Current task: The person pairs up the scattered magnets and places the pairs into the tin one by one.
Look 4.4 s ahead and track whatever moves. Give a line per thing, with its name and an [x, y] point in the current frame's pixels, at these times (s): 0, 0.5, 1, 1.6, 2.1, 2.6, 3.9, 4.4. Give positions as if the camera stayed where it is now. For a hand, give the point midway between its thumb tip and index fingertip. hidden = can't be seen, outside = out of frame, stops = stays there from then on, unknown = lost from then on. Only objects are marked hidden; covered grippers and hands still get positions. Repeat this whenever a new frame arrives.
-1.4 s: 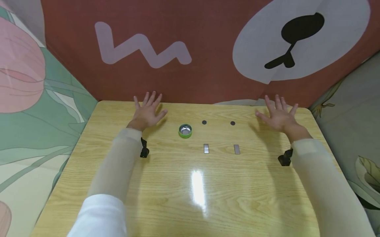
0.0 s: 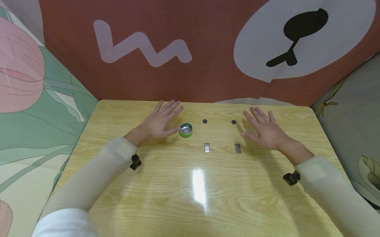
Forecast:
silver rectangular magnet: [207, 148] [207, 148] [207, 148] [207, 148] [207, 148] [208, 148] [213, 147] [216, 147]
left hand: [183, 118] [199, 128] [206, 139] [207, 145] [208, 149] [209, 148] [215, 148] [217, 148]
right hand: [245, 122] [241, 131] [239, 142] [239, 149] [239, 150] [239, 149] [235, 148] [233, 147]

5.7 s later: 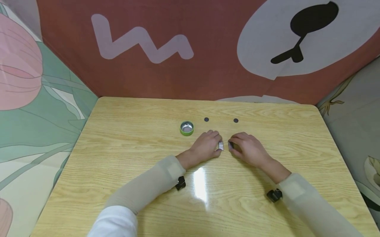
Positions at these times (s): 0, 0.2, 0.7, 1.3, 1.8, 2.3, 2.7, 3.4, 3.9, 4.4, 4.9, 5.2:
left hand: [222, 147] [223, 147] [220, 142] [220, 143] [221, 141] [216, 134] [208, 129] [193, 121] [190, 121] unknown

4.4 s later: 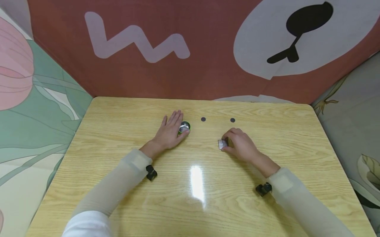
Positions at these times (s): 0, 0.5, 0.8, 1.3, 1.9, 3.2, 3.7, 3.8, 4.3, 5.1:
silver rectangular magnet: [220, 144] [221, 144] [221, 144] [221, 144] [221, 144] [216, 138] [210, 131] [208, 130] [202, 124] [190, 122]
silver rectangular magnet: [224, 144] [225, 143] [225, 143] [226, 143] [225, 143] [221, 138] [215, 132] [213, 132] [206, 126] [195, 124]
right hand: [224, 145] [224, 145] [224, 145] [223, 145] [224, 142] [219, 135] [213, 128] [211, 126] [204, 121] [192, 118]

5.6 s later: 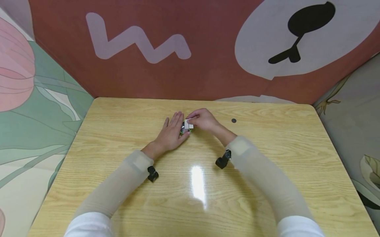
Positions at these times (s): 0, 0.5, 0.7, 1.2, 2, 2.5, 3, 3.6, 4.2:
right hand: [188, 120] [187, 123] [186, 124] [188, 124] [186, 126] [188, 128] [188, 128] [189, 126] [191, 121]

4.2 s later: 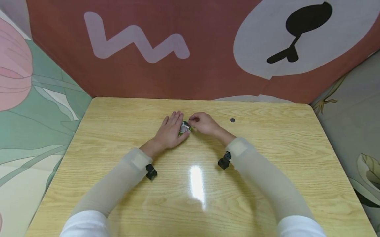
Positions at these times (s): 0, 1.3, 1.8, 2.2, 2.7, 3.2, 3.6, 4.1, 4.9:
dark round magnet: hidden [203, 119] [203, 119] [203, 119] hidden hidden hidden hidden [216, 121]
left hand: [188, 122] [195, 113] unknown
right hand: [190, 121] [203, 116] [214, 115] [222, 114] [230, 116] [234, 119] [234, 120] [234, 120] [229, 121]

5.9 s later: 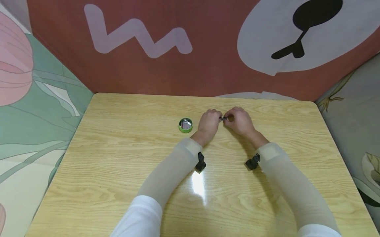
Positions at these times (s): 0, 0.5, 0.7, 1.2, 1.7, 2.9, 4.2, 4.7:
left hand: [223, 119] [224, 118] [224, 118] [224, 118] [224, 118] [223, 118] [224, 113] [225, 109]

